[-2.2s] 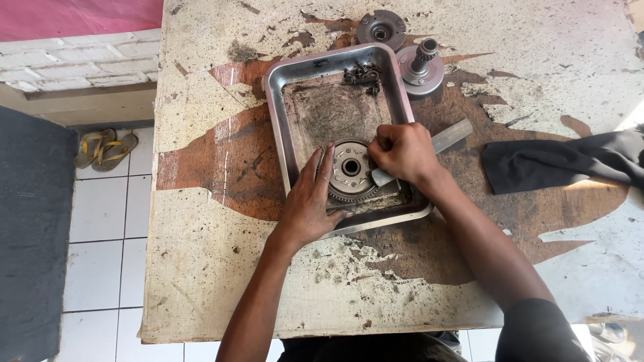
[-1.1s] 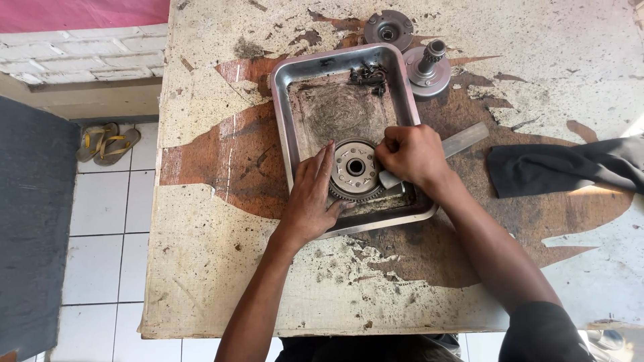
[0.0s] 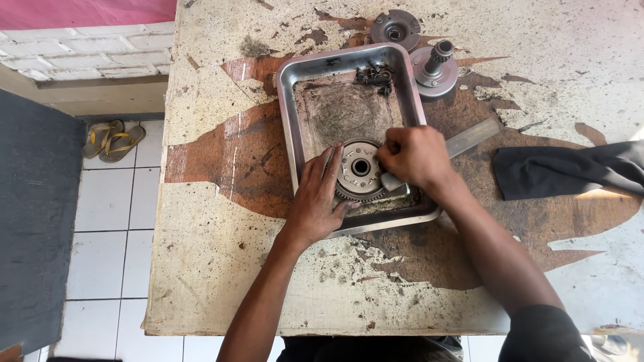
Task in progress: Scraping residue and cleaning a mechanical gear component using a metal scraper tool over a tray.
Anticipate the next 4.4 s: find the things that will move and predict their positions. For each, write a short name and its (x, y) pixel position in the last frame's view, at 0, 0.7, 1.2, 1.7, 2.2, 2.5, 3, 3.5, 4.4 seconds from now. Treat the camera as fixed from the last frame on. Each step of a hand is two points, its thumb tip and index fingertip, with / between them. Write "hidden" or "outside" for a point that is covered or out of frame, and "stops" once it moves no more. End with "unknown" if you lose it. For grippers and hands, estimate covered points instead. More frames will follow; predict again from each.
flat metal scraper blade: (440, 154) (414, 168) (421, 164) (424, 163) (427, 162) (433, 157) (429, 162) (425, 165) (414, 172)
left hand: (356, 203)/(341, 147) (343, 204)/(342, 151) (347, 202)/(344, 151) (344, 203)/(346, 151) (350, 202)/(341, 147) (348, 203)/(340, 147) (350, 202)/(338, 146) (352, 203)/(339, 177) (351, 200)/(336, 176)
right hand: (382, 153)/(394, 155) (353, 181)/(370, 180) (362, 172)/(379, 174) (365, 168)/(381, 171) (370, 164)/(383, 171) (373, 160)/(389, 163) (369, 164)/(385, 165) (366, 169)/(381, 173) (353, 182)/(367, 183)

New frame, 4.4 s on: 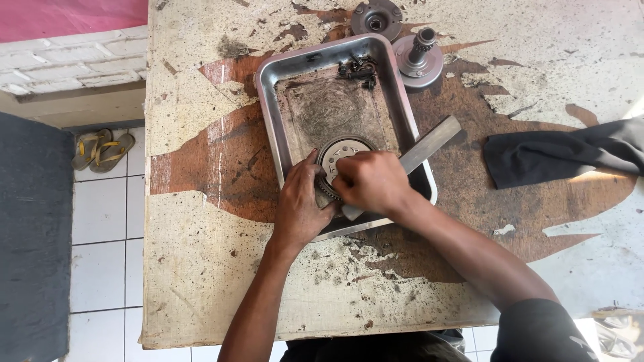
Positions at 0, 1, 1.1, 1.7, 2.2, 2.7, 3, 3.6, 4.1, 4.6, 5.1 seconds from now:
flat metal scraper blade: (401, 168) (404, 168) (401, 172) (413, 159) (410, 162) (407, 162) (415, 155) (409, 159) (420, 153) (424, 163) (428, 157)
left hand: (340, 201)/(322, 177) (338, 204)/(311, 147) (336, 203)/(311, 147) (339, 203)/(315, 145) (340, 202)/(313, 144) (338, 204)/(311, 144) (341, 202)/(310, 145) (341, 202)/(313, 146) (340, 202)/(315, 146) stops
right hand: (341, 181)/(355, 182) (348, 176)/(362, 178) (342, 184)/(358, 185) (352, 171)/(367, 169) (352, 171)/(366, 171) (349, 173)/(366, 172) (357, 165)/(373, 164) (349, 176)/(367, 172) (358, 160)/(373, 159) (360, 164)/(373, 164) (371, 153)/(385, 155)

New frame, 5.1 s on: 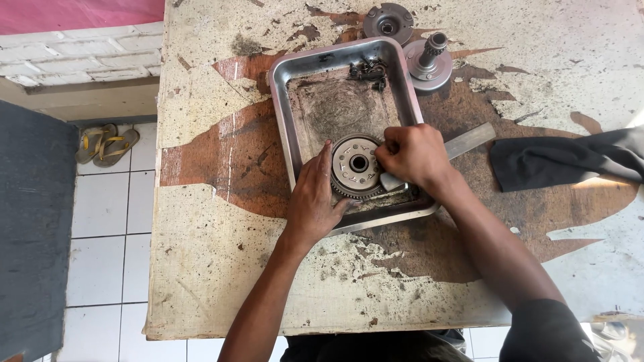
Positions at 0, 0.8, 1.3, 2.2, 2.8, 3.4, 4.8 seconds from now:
flat metal scraper blade: (438, 157) (414, 169) (408, 171) (437, 160) (432, 154) (433, 159) (428, 138)
left hand: (349, 199)/(331, 145) (346, 200)/(331, 145) (342, 198)/(331, 146) (349, 199)/(333, 146) (368, 204)/(327, 138) (367, 198)/(341, 127) (361, 201)/(338, 136)
right hand: (381, 152)/(394, 154) (356, 174)/(371, 176) (345, 172)/(359, 172) (374, 158)/(386, 160) (370, 135)/(395, 144) (409, 126)/(406, 150) (387, 148)/(399, 151)

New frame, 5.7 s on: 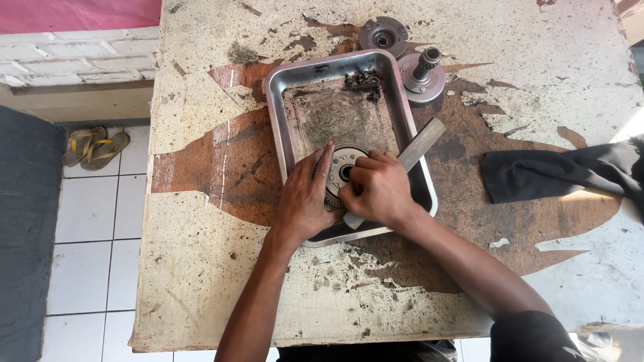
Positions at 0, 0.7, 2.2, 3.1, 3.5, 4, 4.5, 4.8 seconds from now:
flat metal scraper blade: (394, 172) (414, 160) (394, 175) (413, 165) (433, 155) (434, 158) (405, 171) (409, 173)
left hand: (341, 207)/(332, 143) (346, 208)/(332, 144) (339, 205)/(327, 143) (347, 208)/(322, 140) (346, 208)/(324, 140) (346, 207)/(328, 142) (361, 222)/(332, 142) (363, 216)/(334, 145)
right hand: (351, 186)/(363, 189) (372, 169)/(382, 174) (347, 188)/(359, 191) (366, 170)/(381, 175) (384, 154)/(397, 158) (386, 156)/(399, 160) (352, 170)/(375, 182) (361, 189)/(372, 190)

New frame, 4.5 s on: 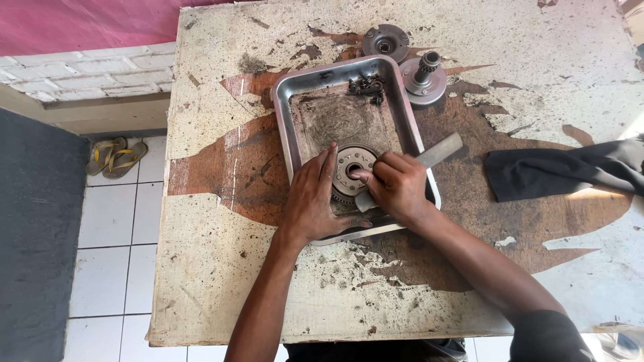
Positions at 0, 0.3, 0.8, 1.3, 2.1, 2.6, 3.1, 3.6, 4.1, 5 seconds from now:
flat metal scraper blade: (409, 171) (412, 172) (413, 187) (422, 129) (418, 146) (401, 160) (397, 166) (394, 167) (393, 167) (403, 161)
left hand: (366, 221)/(336, 144) (368, 216)/(338, 147) (365, 213)/(338, 147) (362, 212)/(339, 148) (352, 207)/(336, 148) stops
right hand: (356, 171)/(379, 183) (365, 189)/(376, 190) (382, 200)/(372, 183) (390, 172)/(384, 148) (382, 178)/(379, 159) (369, 199)/(368, 188) (360, 209)/(366, 188) (356, 208)/(363, 190) (354, 211)/(361, 191) (369, 204)/(376, 181)

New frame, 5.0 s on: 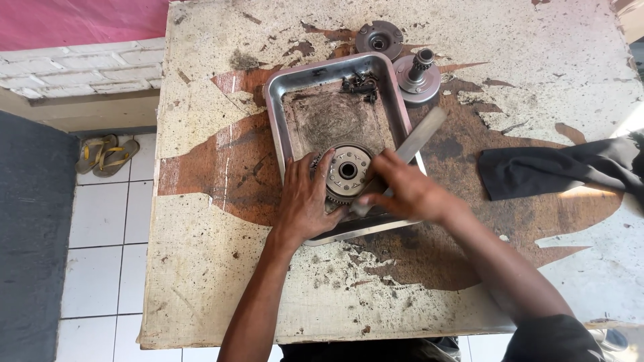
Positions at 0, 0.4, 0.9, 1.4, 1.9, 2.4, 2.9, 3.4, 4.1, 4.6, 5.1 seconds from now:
flat metal scraper blade: (399, 161) (417, 147) (416, 145) (400, 155) (393, 161) (415, 155) (409, 153) (393, 162) (396, 155) (420, 136) (397, 152)
right hand: (364, 203)/(371, 180) (380, 178)/(390, 161) (379, 175)/(386, 161) (366, 192)/(372, 174) (355, 198)/(364, 182) (370, 186)/(381, 171) (368, 183)/(378, 169) (350, 200)/(358, 186) (358, 195)/(359, 181) (382, 169)/(386, 155) (363, 188)/(361, 178)

